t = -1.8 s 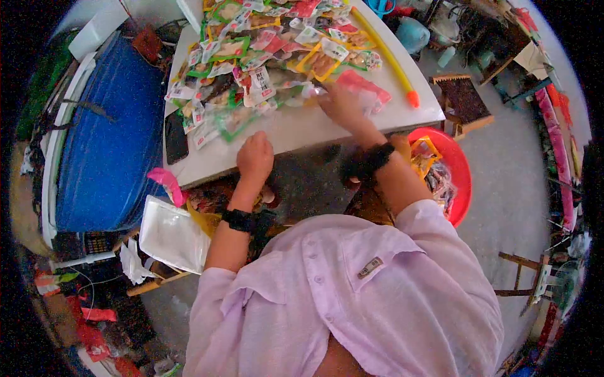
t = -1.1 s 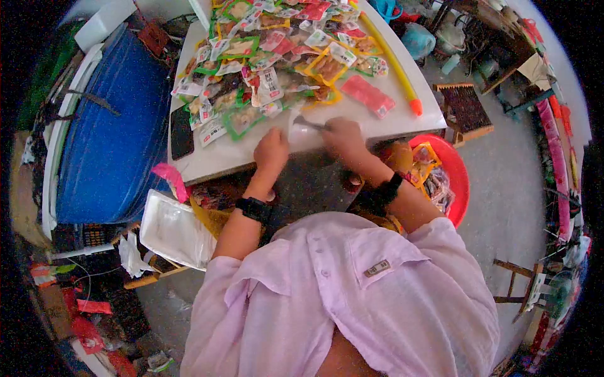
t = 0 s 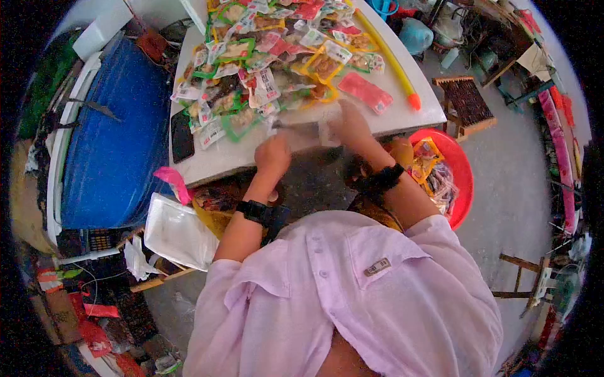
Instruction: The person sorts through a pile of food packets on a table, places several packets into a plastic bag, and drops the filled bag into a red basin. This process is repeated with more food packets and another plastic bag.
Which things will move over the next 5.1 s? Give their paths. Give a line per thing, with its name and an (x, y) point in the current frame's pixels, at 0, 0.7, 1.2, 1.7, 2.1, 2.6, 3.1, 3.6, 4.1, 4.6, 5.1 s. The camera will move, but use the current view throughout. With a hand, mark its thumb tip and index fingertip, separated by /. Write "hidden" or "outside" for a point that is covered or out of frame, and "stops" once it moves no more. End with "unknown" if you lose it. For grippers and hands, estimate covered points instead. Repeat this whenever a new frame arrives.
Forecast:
clear plastic bag: (285, 134) (273, 131) (263, 131) (255, 128) (255, 129) (257, 129) (257, 129) (262, 131) stops
clear packet of dark meat: (300, 129) (280, 127) (261, 131) (248, 130) (248, 130) (251, 129) stops
clear packet of dark meat: hidden hidden (299, 88) (294, 87) (306, 89) (300, 127) (323, 167) (341, 145) (326, 150) (293, 148) (291, 153)
left hand: (284, 143)/(285, 136) (289, 143)/(287, 131) (292, 146)/(291, 138) (286, 147)/(286, 139) (285, 148)/(285, 140) (299, 138)/(298, 133) (317, 169)/(334, 156) (292, 150)/(281, 142) (287, 142)/(282, 142) (290, 146)/(285, 146) (287, 152)/(286, 152)
right hand: (328, 124)/(334, 105) (310, 138)/(309, 137) (298, 140)/(298, 137) (302, 82)/(303, 80) (320, 101)/(320, 99) (321, 156)/(319, 146) (353, 151)/(341, 134) (367, 141)/(368, 143) (344, 140)/(345, 140) (298, 137)/(297, 135) (316, 153)/(317, 145)

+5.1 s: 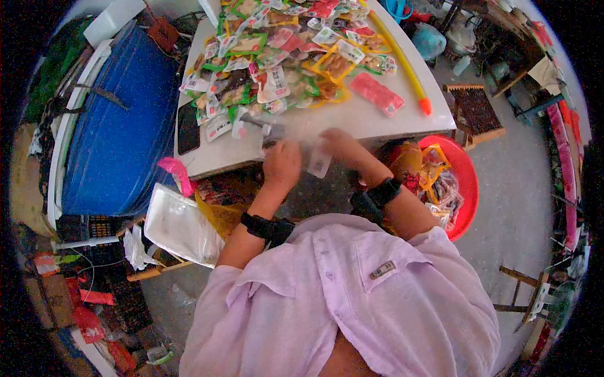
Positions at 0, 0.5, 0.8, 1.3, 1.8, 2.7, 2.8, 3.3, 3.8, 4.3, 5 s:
clear plastic bag: (271, 131) (267, 136) (268, 137) (275, 147) (326, 152) (450, 187) (441, 194) stops
clear packet of dark meat: (262, 125) (264, 130) (264, 128) (265, 139) (323, 147) (442, 183) hidden hidden hidden hidden hidden
clear packet of dark meat: (297, 151) (267, 143) (262, 146) (259, 154) (312, 156) (438, 192) hidden hidden hidden hidden hidden
clear plastic bag: hidden hidden hidden hidden hidden hidden hidden hidden (183, 229) (178, 222) (263, 147)
left hand: (294, 149)/(292, 149) (300, 153)/(296, 152) (299, 158)/(297, 151) (287, 148)/(284, 145) (337, 186)/(338, 178) (251, 182)/(249, 179) (235, 184)/(232, 181) (203, 232)/(193, 229) (198, 233)/(195, 236) (161, 215)/(163, 215) (294, 140)/(287, 139)
right hand: (323, 152)/(324, 144) (301, 148)/(301, 144) (308, 157)/(308, 153) (305, 166)/(304, 160) (323, 154)/(321, 152) (444, 202)/(445, 202) (437, 213)/(441, 214) (433, 156)/(431, 155) (417, 148)/(418, 144) (410, 138)/(410, 134) (286, 140)/(291, 141)

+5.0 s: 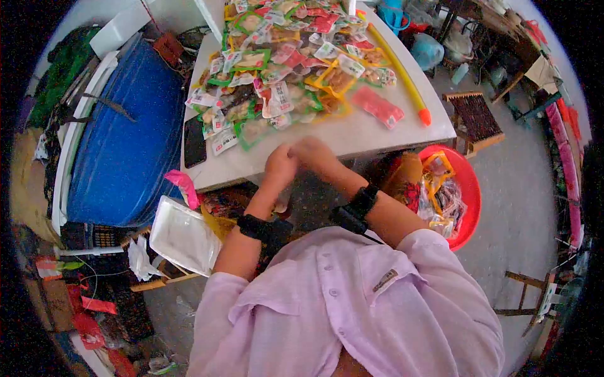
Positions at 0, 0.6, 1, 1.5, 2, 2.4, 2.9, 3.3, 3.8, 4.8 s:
clear plastic bag: (269, 160) (274, 144) (258, 131) (253, 137) (257, 138) (259, 136) (259, 137) (262, 136) (273, 139) (278, 142)
green-edged food packet: (300, 99) (300, 99) (300, 99) (304, 105) (314, 112) (338, 131) (337, 124) (336, 126) (328, 140) (303, 141)
left hand: (299, 154)/(292, 153) (290, 148)/(288, 146) (265, 151)/(263, 141) (280, 155)/(277, 148) (282, 152)/(278, 146) (285, 150)/(282, 144) (287, 151)/(284, 145) (293, 153)/(290, 147) (304, 147)/(298, 136) (303, 152)/(300, 147)
right hand: (291, 153)/(296, 155) (291, 158)/(291, 153) (303, 143)/(304, 141) (316, 107)/(316, 101) (329, 116)/(332, 113) (346, 128)/(354, 116) (342, 155)/(340, 138) (345, 147)/(344, 139) (350, 153)/(351, 124) (319, 165)/(322, 158)

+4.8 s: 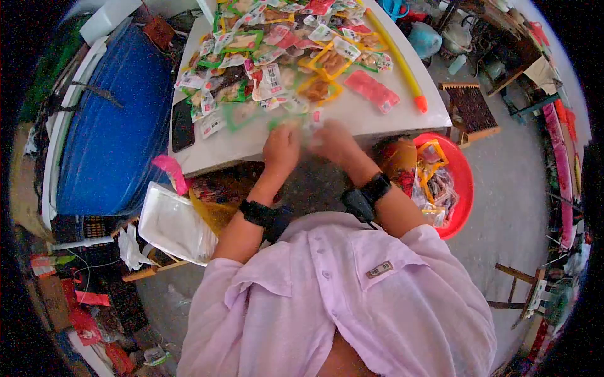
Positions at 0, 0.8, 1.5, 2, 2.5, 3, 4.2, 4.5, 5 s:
clear plastic bag: (269, 124) (261, 130) (250, 128) (246, 130) (246, 130) (248, 132) (251, 134) (251, 134) (242, 130)
green-edged food packet: (294, 123) (270, 134) (247, 133) (245, 133) (246, 134) (247, 135) (250, 135) (250, 135) (257, 135)
green-edged food packet: (246, 112) (246, 112) (246, 112) (245, 109) (301, 111) (305, 111) (319, 158) (318, 158) (321, 140)
left hand: (295, 134)/(291, 129) (285, 141)/(281, 138) (280, 146)/(276, 141) (280, 145)/(277, 142) (282, 143)/(277, 141) (277, 147)/(273, 144) (301, 163)/(301, 161) (282, 164)/(280, 152) (241, 128)/(240, 124)
right hand: (311, 149)/(314, 141) (296, 148)/(297, 143) (288, 102)/(290, 100) (268, 100)/(269, 93) (330, 118)/(331, 106) (326, 109)/(324, 105) (348, 155)/(341, 149) (342, 149)/(335, 148) (346, 136)/(340, 134)

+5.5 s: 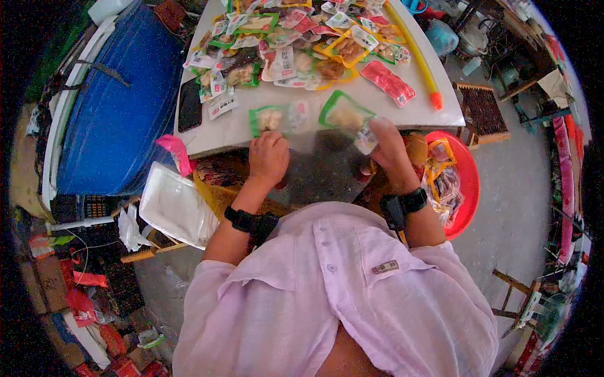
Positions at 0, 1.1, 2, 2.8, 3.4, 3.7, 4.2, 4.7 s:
clear plastic bag: (278, 119) (285, 107) (284, 106) (275, 112) (277, 114) (280, 111) (347, 185) (466, 164)
green-edged food packet: (276, 119) (280, 103) (276, 102) (277, 101) (281, 102) (283, 106) (353, 186) (467, 168)
green-edged food packet: (348, 119) (346, 121) (315, 123) (268, 119) (266, 119) (273, 119) (346, 190) (470, 174)
left hand: (284, 147)/(284, 145) (316, 139)/(298, 128) (309, 126)/(303, 124) (302, 143)/(298, 137) (291, 143)/(295, 133) (259, 119)/(264, 108) (319, 157)/(329, 151) (297, 151)/(301, 149)
right hand: (373, 120)/(366, 118) (370, 124)/(363, 120) (327, 137)/(327, 127) (297, 135)/(296, 133) (320, 114)/(315, 107) (321, 97)/(322, 93) (362, 171)/(366, 163) (484, 162)/(482, 156)

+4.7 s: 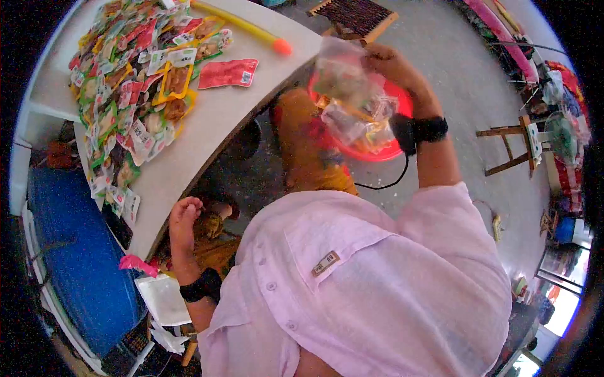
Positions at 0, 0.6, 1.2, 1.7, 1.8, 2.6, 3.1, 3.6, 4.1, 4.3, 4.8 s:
clear plastic bag: (347, 80) (346, 85) hidden hidden hidden hidden hidden hidden (329, 116) stops
clear plastic bag: hidden hidden hidden hidden hidden (182, 297) (180, 300) (129, 251) (174, 189) (162, 183) (154, 178)
left hand: (191, 205)/(194, 200) (177, 233)/(177, 230) (176, 286)/(172, 286) (193, 288)/(185, 291) (182, 293)/(181, 294) (194, 289)/(188, 288) (178, 305)/(177, 303) (136, 234)/(136, 232) (173, 199)/(162, 190) (167, 196)/(157, 187) (169, 189)/(157, 181)
right hand: (363, 64)/(357, 59) (365, 60)/(366, 59) (329, 99)/(326, 98) (316, 102)/(313, 99) (316, 101)/(314, 98) (311, 95)/(308, 93) (314, 86)/(313, 83) (184, 146)/(184, 141) (177, 171)/(180, 168) (167, 170)/(171, 169) (171, 138)/(168, 132)

